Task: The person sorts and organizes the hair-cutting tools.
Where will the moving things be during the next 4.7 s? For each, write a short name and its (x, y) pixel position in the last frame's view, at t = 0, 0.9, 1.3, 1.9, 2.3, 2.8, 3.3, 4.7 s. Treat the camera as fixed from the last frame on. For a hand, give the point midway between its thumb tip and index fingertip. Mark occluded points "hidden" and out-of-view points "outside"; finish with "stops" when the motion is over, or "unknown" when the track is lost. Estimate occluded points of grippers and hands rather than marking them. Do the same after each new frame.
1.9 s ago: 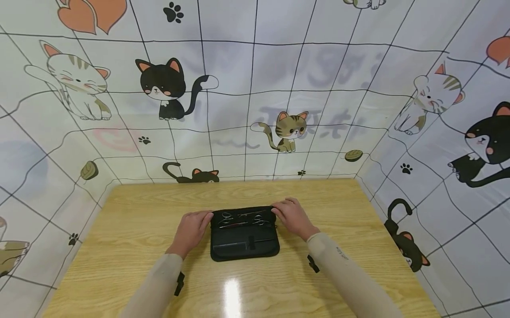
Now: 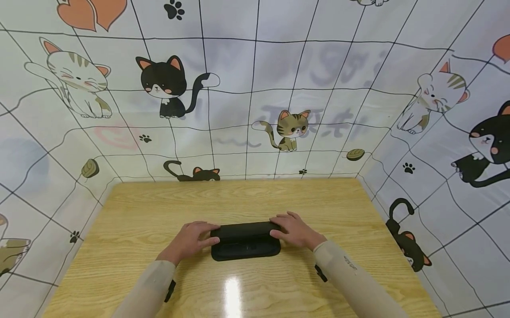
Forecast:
left hand: (222, 234) (222, 242) (222, 243) (228, 242) (248, 241) (256, 240) stops
right hand: (274, 226) (272, 235) (271, 237) (271, 239) (271, 239) (271, 238) (280, 225) (282, 228)

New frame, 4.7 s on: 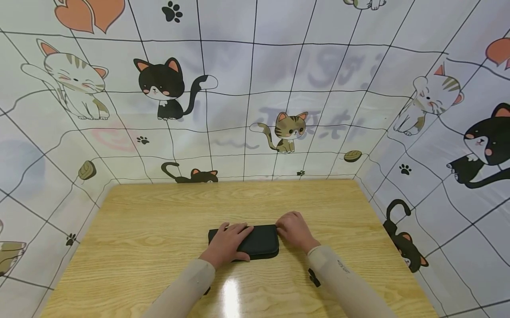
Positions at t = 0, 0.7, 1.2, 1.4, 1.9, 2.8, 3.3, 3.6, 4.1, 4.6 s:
right hand: (280, 229) (283, 230) (283, 230) (282, 230) (280, 228) (284, 232) (285, 234) (285, 236) (286, 238) (286, 240)

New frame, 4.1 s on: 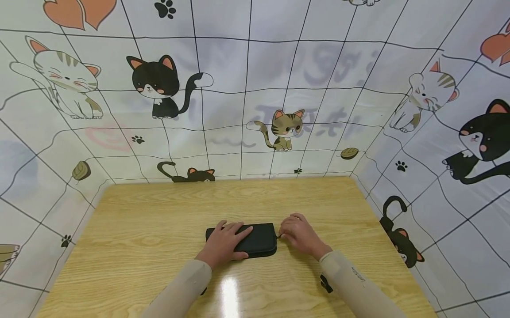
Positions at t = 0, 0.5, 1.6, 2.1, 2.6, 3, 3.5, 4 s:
right hand: (283, 236) (283, 238) (282, 248) (279, 255) (274, 258) (273, 258) (274, 254) (273, 238)

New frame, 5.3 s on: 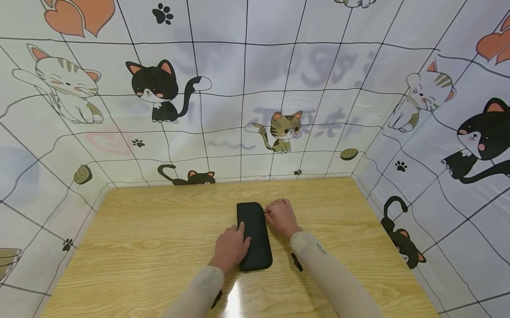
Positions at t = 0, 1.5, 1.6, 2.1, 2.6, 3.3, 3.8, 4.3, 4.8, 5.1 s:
left hand: (250, 231) (255, 243) (255, 243) unknown
right hand: (268, 214) (270, 215) (270, 215) (271, 219) (272, 222) (274, 228) (275, 233) (276, 238) (277, 244) (277, 249)

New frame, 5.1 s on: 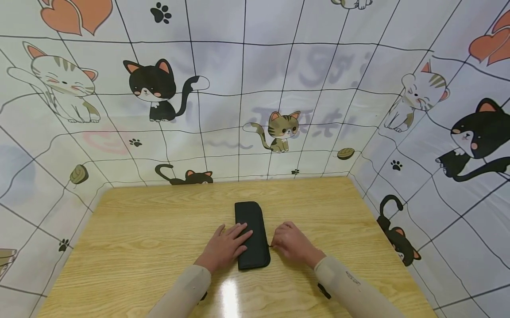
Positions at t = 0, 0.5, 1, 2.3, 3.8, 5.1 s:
right hand: (275, 247) (276, 256) (275, 262) (271, 269) (255, 275) (248, 276)

